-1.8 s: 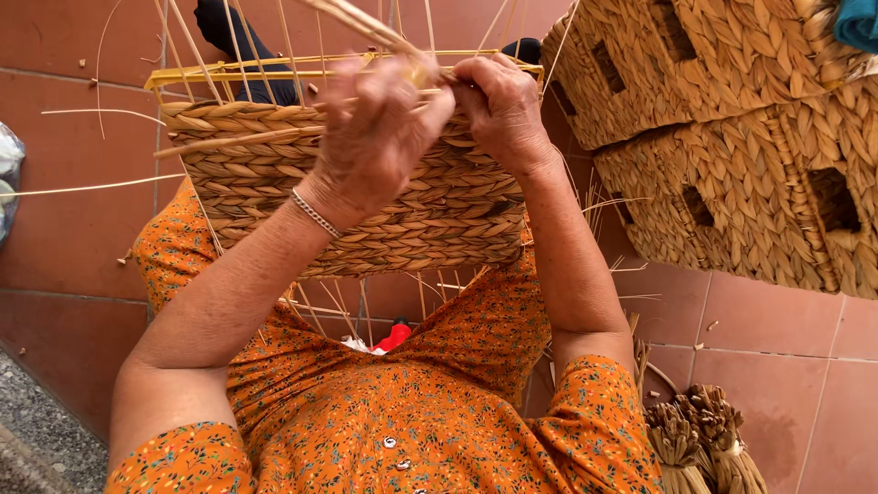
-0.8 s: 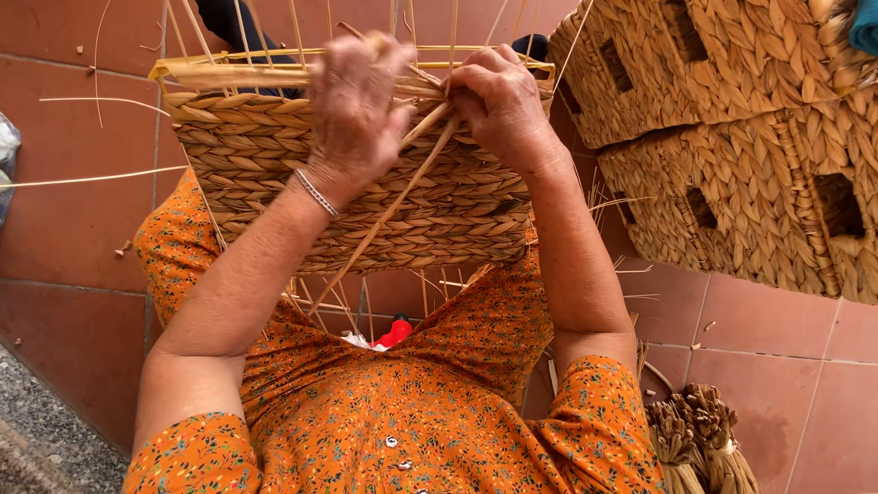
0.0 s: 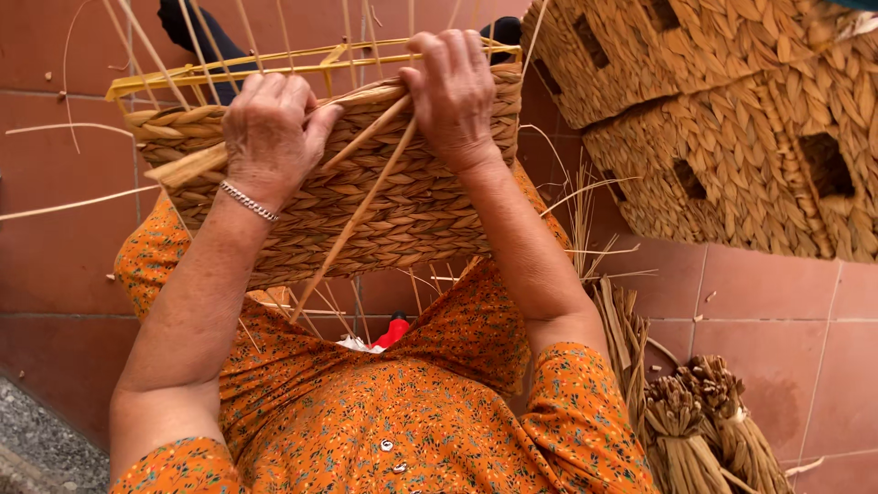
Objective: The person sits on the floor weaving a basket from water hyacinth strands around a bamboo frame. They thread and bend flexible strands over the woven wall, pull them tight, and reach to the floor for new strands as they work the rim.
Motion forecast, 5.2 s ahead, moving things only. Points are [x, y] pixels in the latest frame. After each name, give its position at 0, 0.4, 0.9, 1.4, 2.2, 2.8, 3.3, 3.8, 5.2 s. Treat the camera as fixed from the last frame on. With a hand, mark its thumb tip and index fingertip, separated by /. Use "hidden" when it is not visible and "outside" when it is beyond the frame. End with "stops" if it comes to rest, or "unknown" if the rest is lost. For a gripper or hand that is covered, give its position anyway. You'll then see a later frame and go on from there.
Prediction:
wide flat water hyacinth strand: [274, 130] [277, 128] [280, 127] [280, 124] [260, 127] [273, 130] [286, 166] [332, 197] [228, 77]
long thin water hyacinth strand: [357, 217] [363, 206] [358, 201] [365, 203] [397, 148] [265, 54] [258, 59] [275, 101] [238, 145]
short water hyacinth strand: [366, 133] [374, 135] [371, 130] [376, 133] [386, 118] [365, 55] [376, 52] [359, 109] hidden
left hand: [336, 112]/[307, 114] [336, 110]/[304, 110] [329, 107]/[303, 105] [327, 104]/[300, 107] [387, 167]/[349, 121] [382, 113]/[379, 109] [363, 61]/[370, 79] [340, 111]/[311, 74] [316, 92]/[312, 86]
right hand: [400, 59]/[414, 41] [516, 36]/[534, 22] [491, 64]/[504, 26] [509, 73]/[524, 38] [410, 78]/[394, 67] [405, 80]/[411, 72] [408, 77]/[412, 68] [395, 85]/[390, 79] [374, 96]/[372, 81]

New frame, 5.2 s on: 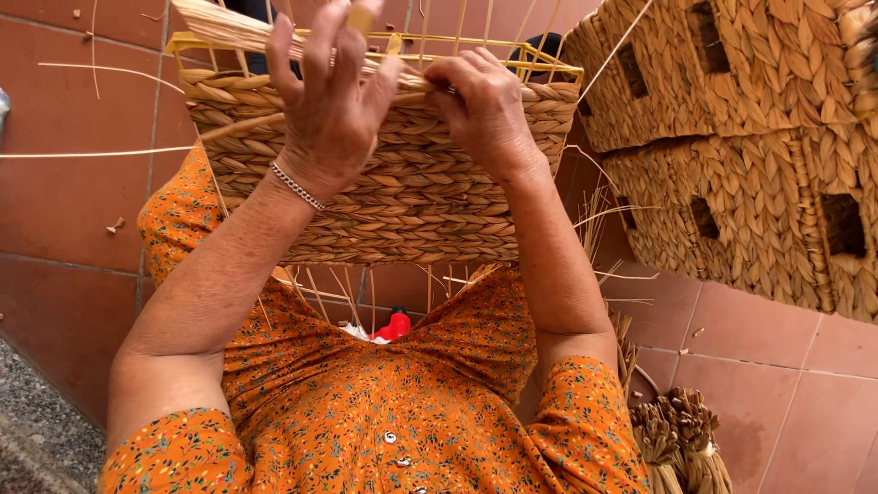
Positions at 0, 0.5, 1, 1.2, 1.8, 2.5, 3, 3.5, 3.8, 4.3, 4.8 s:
wide flat water hyacinth strand: [295, 48] [372, 32] [304, 76] [289, 107] [297, 91] [290, 95] [297, 93] [336, 93] [305, 86] stops
long thin water hyacinth strand: [288, 117] [297, 134] [307, 154] [375, 187] [371, 191] [371, 90] [381, 104] [390, 117] [392, 117] [392, 111] [411, 95]
short water hyacinth strand: hidden hidden [388, 57] [405, 122] [400, 117] [398, 71] [396, 33] [408, 51] [407, 62] hidden hidden
left hand: [381, 77]/[379, 71] [433, 27]/[416, 44] [405, 130]/[419, 127] [393, 110]/[380, 48] [379, 87]/[352, 88] [341, 56]/[328, 61] [397, 107]/[404, 99] [383, 32]/outside [401, 86]/[403, 81] [395, 84]/[401, 87] [387, 76]/[381, 74]
right hand: [430, 90]/[431, 75] [442, 80]/[448, 69] [419, 73]/[428, 73] [421, 92]/[424, 85] [419, 62]/[432, 47] [403, 102]/[406, 88] [415, 119]/[416, 107] [406, 135]/[410, 113] [411, 137]/[415, 115] [408, 128]/[409, 108] [414, 102]/[422, 90]

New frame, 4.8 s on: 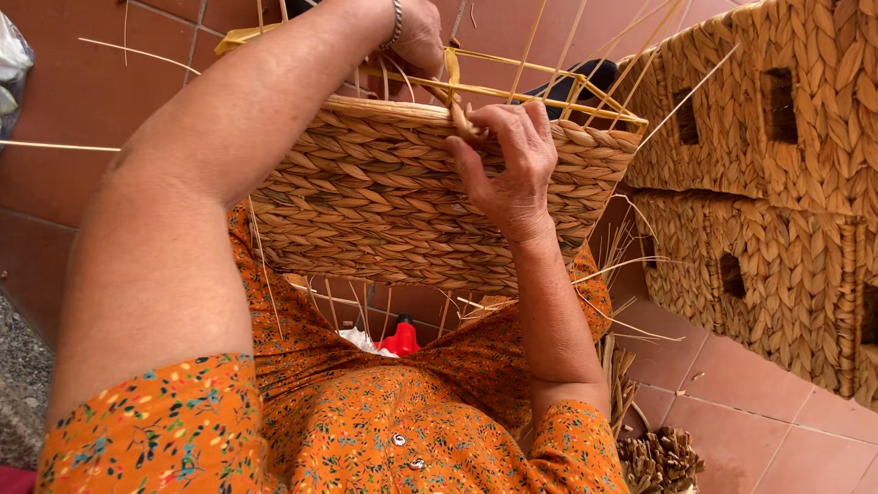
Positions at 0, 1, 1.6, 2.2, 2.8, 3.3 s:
wide flat water hyacinth strand: [357, 107] [358, 109] [354, 110] [346, 127] [341, 114] [436, 86]
left hand: [435, 92]/[428, 87] [443, 96]/[442, 105] [434, 97]/[436, 91] [405, 118]/[415, 106] [413, 93]/[408, 81] [436, 117]/[435, 89]
right hand: [465, 132]/[477, 124] [462, 113]/[456, 109] [537, 170]/[538, 168] [442, 102]/[436, 48] [443, 99]/[443, 79] [465, 95]/[476, 91]

